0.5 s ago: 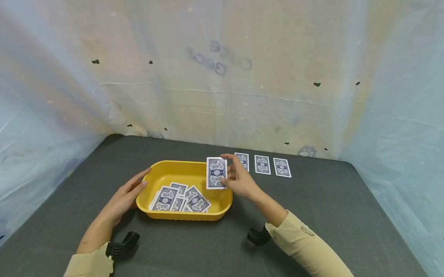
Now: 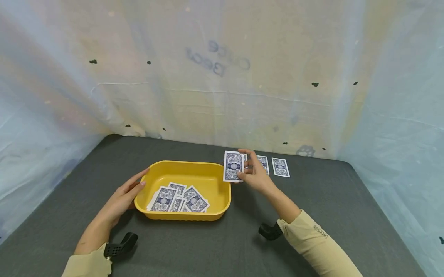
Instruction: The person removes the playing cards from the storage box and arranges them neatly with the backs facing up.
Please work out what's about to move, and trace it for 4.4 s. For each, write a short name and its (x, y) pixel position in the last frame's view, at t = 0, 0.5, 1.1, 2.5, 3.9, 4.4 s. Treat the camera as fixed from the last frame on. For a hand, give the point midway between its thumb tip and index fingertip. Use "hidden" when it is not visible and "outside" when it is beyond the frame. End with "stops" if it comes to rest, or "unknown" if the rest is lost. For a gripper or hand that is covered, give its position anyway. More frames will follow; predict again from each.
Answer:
blue-backed playing card: (234, 166) (251, 165) (264, 164) (289, 163) (302, 168) (300, 169)
right hand: (235, 163) (253, 161) (267, 160) (295, 160) (305, 169) (303, 171)

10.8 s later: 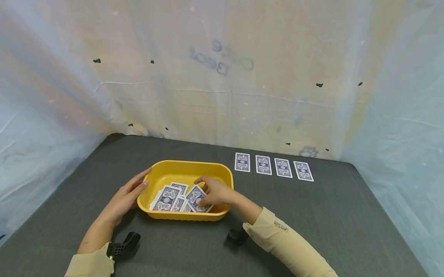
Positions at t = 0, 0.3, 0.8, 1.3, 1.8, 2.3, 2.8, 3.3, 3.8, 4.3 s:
blue-backed playing card: (198, 199) (200, 196) (206, 189) (216, 178) (232, 168) (244, 166) (243, 174) (243, 182) (243, 186) (243, 186)
right hand: (193, 195) (195, 189) (203, 181) (216, 171) (235, 161) (247, 160) (244, 169) (244, 176) (244, 181) (243, 182)

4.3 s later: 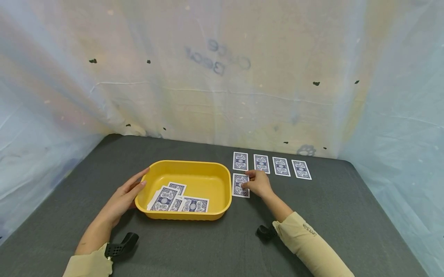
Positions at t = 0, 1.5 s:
right hand: (241, 181) (217, 166)

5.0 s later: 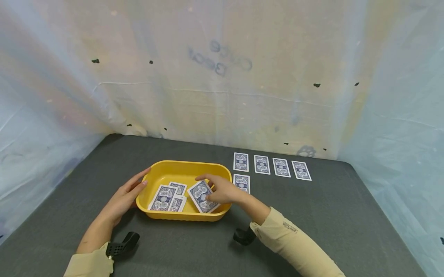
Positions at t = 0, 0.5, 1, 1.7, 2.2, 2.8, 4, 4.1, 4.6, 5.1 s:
blue-backed playing card: (204, 197) (205, 189) (219, 183) (238, 181) (253, 183) (263, 186) (265, 190) stops
right hand: (197, 190) (201, 182) (217, 176) (236, 175) (252, 176) (262, 180) (263, 185) (263, 185) (258, 178) (241, 169)

